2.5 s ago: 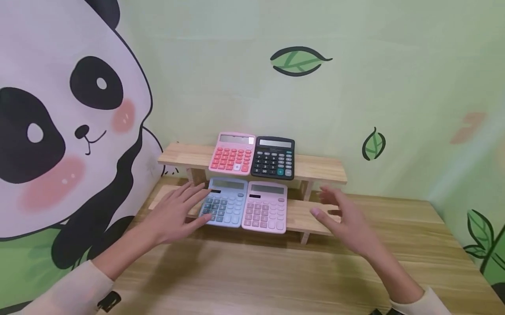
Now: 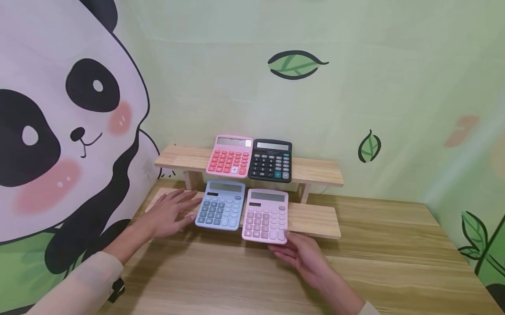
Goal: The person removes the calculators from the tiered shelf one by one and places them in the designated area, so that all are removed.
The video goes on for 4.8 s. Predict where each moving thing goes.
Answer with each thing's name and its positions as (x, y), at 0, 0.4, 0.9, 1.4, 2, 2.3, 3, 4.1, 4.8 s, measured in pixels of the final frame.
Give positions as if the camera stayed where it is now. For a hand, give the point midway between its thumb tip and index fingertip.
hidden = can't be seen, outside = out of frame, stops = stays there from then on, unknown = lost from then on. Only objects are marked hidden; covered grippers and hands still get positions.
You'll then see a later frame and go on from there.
pale pink calculator: (266, 216) (266, 217) (272, 220) (319, 216) (371, 207) (378, 206) (367, 208) (366, 215) (364, 216)
right hand: (276, 226) (276, 225) (281, 227) (323, 224) (376, 217) (382, 216) (369, 215) (373, 218) (374, 218)

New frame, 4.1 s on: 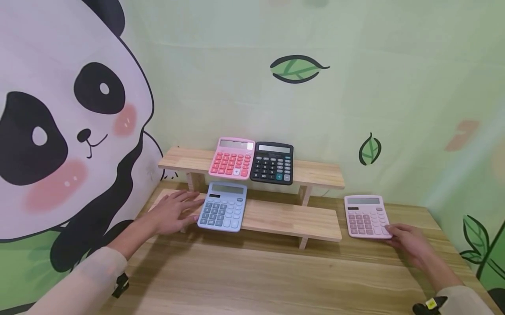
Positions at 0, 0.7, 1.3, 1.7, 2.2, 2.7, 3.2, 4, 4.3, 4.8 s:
right hand: (374, 221) (374, 221) (372, 223) (372, 222) (373, 211) (349, 183) (304, 181) (280, 176) (279, 176) (283, 183)

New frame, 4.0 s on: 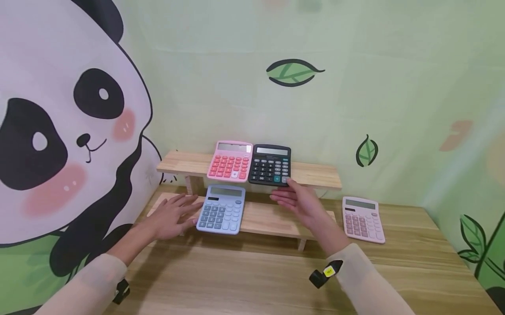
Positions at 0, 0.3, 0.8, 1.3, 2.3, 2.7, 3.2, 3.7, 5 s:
black calculator: (270, 165) (269, 166) (274, 172) (276, 173) (276, 173) (277, 175) (284, 172) (307, 175) (375, 190)
right hand: (278, 178) (277, 178) (281, 185) (282, 188) (280, 179) (280, 181) (289, 180) (309, 182) (374, 197)

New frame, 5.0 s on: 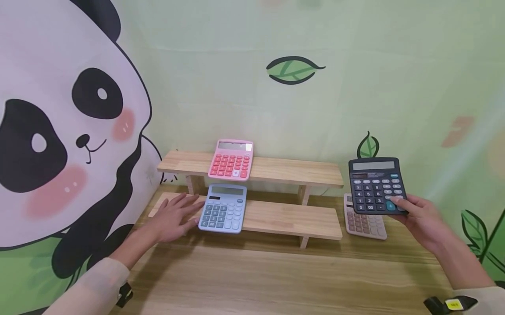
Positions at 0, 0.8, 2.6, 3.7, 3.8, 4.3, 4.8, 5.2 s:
black calculator: (377, 186) (405, 204) hidden (406, 222) stops
right hand: (376, 193) (401, 207) unknown

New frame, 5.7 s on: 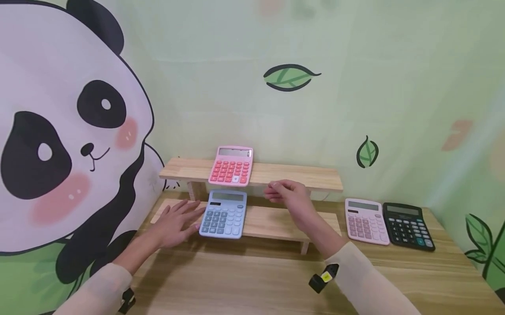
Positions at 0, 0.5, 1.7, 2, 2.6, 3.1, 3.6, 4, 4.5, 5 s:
bright pink calculator with coral keys: (232, 166) (232, 166) (239, 174) (241, 176) (241, 176) (241, 177) (243, 177) (253, 181) (290, 179) (340, 183)
right hand: (266, 182) (243, 182) (250, 189) (253, 189) (249, 183) (246, 181) (248, 182) (258, 185) (293, 185) (337, 189)

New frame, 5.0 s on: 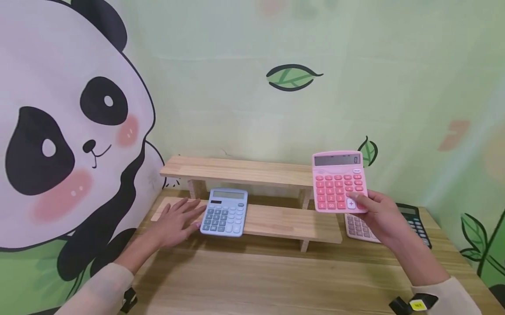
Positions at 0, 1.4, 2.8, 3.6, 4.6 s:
bright pink calculator with coral keys: (340, 182) (380, 249) hidden (375, 254) (374, 254)
right hand: (337, 188) (379, 249) unknown

